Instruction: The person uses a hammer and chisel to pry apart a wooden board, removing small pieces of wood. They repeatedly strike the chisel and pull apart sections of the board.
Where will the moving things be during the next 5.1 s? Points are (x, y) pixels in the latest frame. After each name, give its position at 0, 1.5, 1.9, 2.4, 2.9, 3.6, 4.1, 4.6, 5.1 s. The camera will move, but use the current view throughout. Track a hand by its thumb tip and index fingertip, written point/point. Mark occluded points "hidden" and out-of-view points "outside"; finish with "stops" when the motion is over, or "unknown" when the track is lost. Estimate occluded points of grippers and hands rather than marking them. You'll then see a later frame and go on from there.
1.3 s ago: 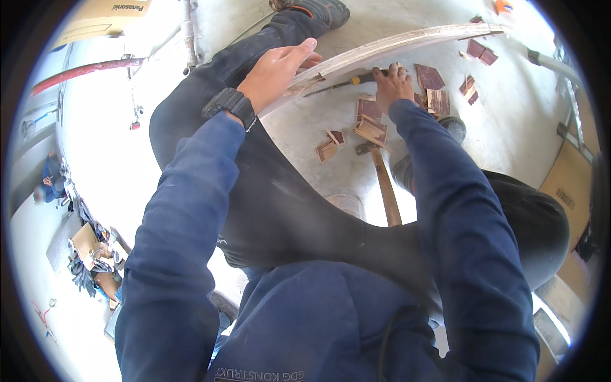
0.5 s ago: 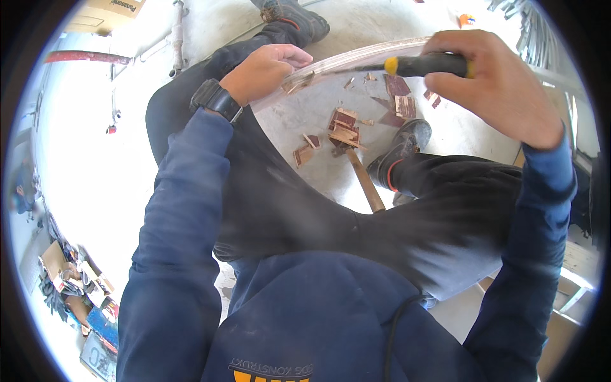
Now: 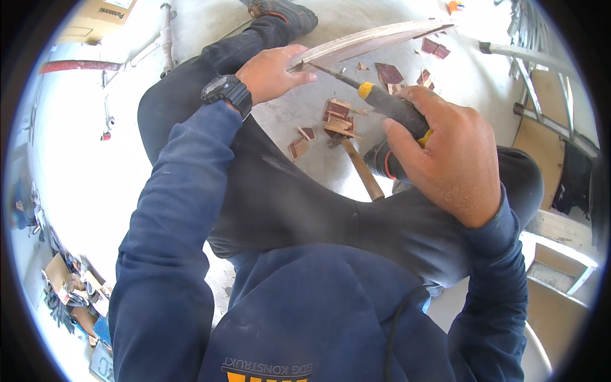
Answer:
long reddish plywood board: (358, 45) (336, 54) (337, 53) (353, 48) (355, 45) (341, 50) (345, 51) (387, 34) (368, 43)
chisel with black and yellow handle: (368, 93) (303, 21) (303, 21) (295, 14) (299, 21) (290, 21) (305, 48) (271, 43) (256, 39)
wooden-handled ball-peen hammer: (358, 162) (358, 162) (358, 162) (361, 168) (407, 120) outside (417, 12) (429, 40) (430, 65)
left hand: (310, 77)/(306, 53) (296, 55)/(305, 52) (299, 55)/(304, 49) (299, 53)/(300, 51) (301, 58)/(300, 54) (297, 59)/(297, 56) (297, 67)/(301, 59) (290, 65)/(292, 59) (284, 64)/(279, 62)
right hand: (392, 129)/(394, 98) outside outside (347, 161)/(352, 147) (440, 154)/(426, 124) (462, 137)/(469, 46) (453, 145)/(472, 66) (447, 161)/(477, 102) (432, 157)/(449, 87)

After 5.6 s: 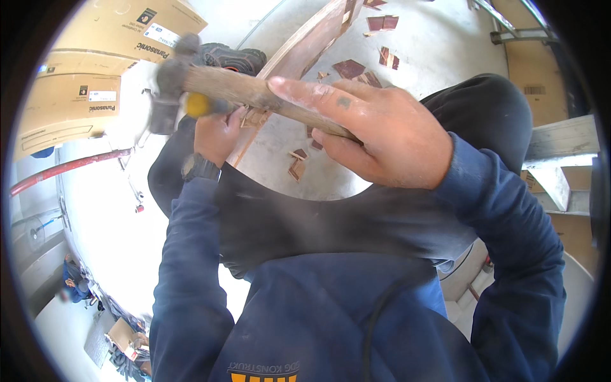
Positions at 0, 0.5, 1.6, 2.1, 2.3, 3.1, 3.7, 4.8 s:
long reddish plywood board: (296, 57) (301, 53) (291, 61) (303, 47) (311, 43) (292, 63) (290, 66) (289, 68)
chisel with black and yellow handle: (216, 106) (210, 105) (206, 111) (220, 111) (224, 125) (210, 122) hidden (204, 122)
wooden-handled ball-peen hammer: (243, 91) (221, 85) (240, 100) (233, 67) (258, 55) (249, 108) (249, 115) (233, 115)
right hand: (334, 134)/(279, 80) (336, 140)/(282, 88) (330, 141)/(270, 95) (331, 125)/(282, 66) (335, 123)/(298, 58) (336, 146)/(278, 109) (334, 148)/(276, 109) (325, 147)/(272, 107)

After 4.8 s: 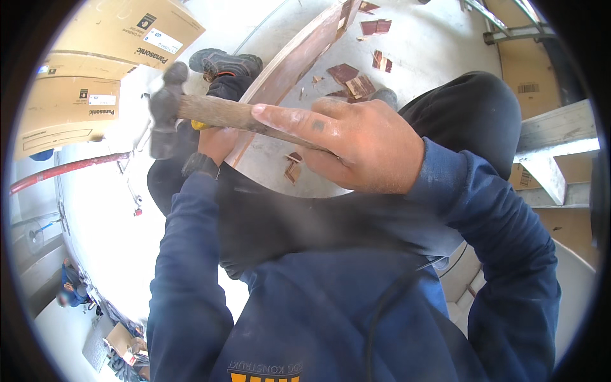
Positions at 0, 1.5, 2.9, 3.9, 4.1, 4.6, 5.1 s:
long reddish plywood board: (284, 73) (293, 62) (294, 64) (288, 72) stops
chisel with black and yellow handle: (202, 125) (226, 119) (227, 122) (310, 154) (308, 126) (279, 118) (276, 123)
wooden-handled ball-peen hammer: (229, 114) (257, 95) (362, 94) stops
right hand: (317, 145)/(266, 106) (321, 121)/(284, 82) (221, 139)/(208, 116) (310, 165)/(315, 160) (288, 129)/(300, 134) (255, 121)/(272, 123) (256, 126)/(260, 130)

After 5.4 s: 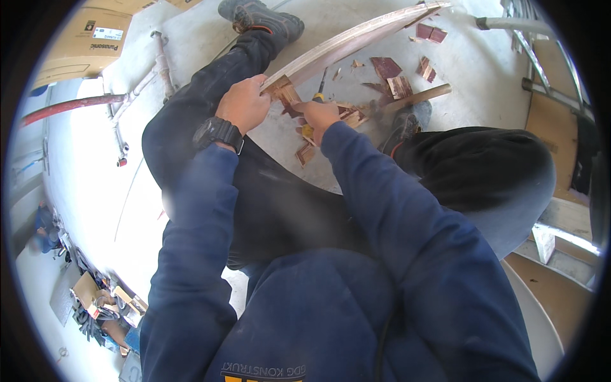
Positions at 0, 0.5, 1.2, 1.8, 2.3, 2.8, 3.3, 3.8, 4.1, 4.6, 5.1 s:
long reddish plywood board: (339, 50) (335, 50) (332, 52) (336, 51) (339, 54) (325, 52) (323, 52) (325, 49) (332, 46) (337, 47) (327, 48)
chisel with black and yellow handle: (318, 98) (323, 96) hidden hidden hidden hidden hidden hidden (360, 155) (298, 134) (298, 134)
broken-off plywood strip: (291, 99) (293, 99) (289, 105) (293, 99) (290, 100) (307, 122) stops
left hand: (264, 93)/(266, 83) (265, 92)/(266, 84) (271, 95)/(268, 88) (274, 87)/(267, 83) (275, 90)/(265, 83) (275, 88)/(265, 86) (273, 87)/(264, 85) (273, 87)/(264, 84) (274, 86)/(266, 82) (278, 88)/(268, 83) (272, 88)/(262, 86)
right hand: (290, 104)/(297, 107) (295, 103)/(300, 105) (285, 90)/(282, 105) (281, 87)/(290, 104) (295, 109)/(294, 112) (291, 110)/(305, 105) (292, 103)/(295, 105) (347, 124)/(353, 115) (354, 140)/(358, 138) (314, 158)/(331, 150) (297, 138)/(307, 147)

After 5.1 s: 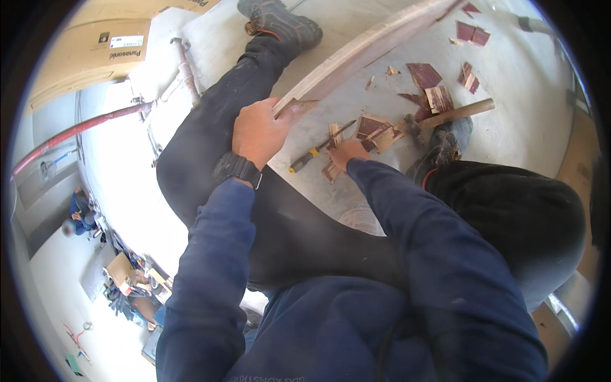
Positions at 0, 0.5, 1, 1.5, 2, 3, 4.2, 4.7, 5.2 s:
long reddish plywood board: (355, 57) (334, 66) (331, 63) (324, 66) stops
chisel with black and yellow handle: (313, 153) (313, 153) (313, 153) (353, 140) (335, 140) (354, 115) (286, 47) (281, 42) (281, 39)
wooden-handled ball-peen hammer: (447, 117) (447, 117) (447, 117) (447, 117) (447, 117) (447, 117) (461, 116) outside (419, 16)
left hand: (294, 109)/(285, 104) (314, 65)/(301, 63) (297, 57)/(284, 44) (353, 129)/(347, 103) (346, 148)/(348, 137) (343, 133)/(334, 107) (287, 46)/(274, 25) (289, 40)/(271, 15) (286, 38)/(259, 11)
right hand: (329, 150)/(340, 158) (334, 142)/(334, 128) (354, 117)/(356, 115) (363, 90)/(366, 89) (330, 118)/(324, 129) (351, 115)/(350, 113) (430, 127)/(426, 112) outside outside

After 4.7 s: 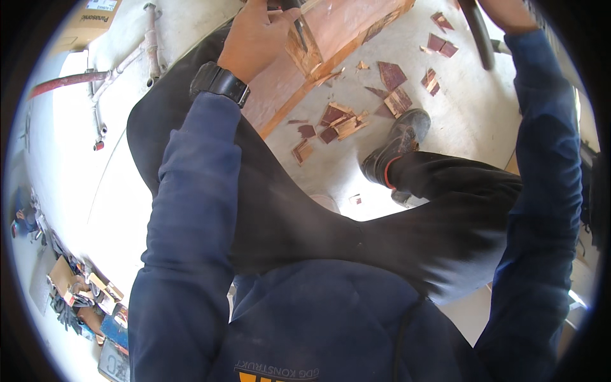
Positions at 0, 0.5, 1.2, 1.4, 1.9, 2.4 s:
wooden-handled ball-peen hammer: (474, 21) (486, 35) hidden hidden hidden hidden
left hand: (295, 14)/outside (290, 12)/outside (292, 11)/outside (294, 17)/outside (293, 17)/outside (291, 10)/(283, 4)

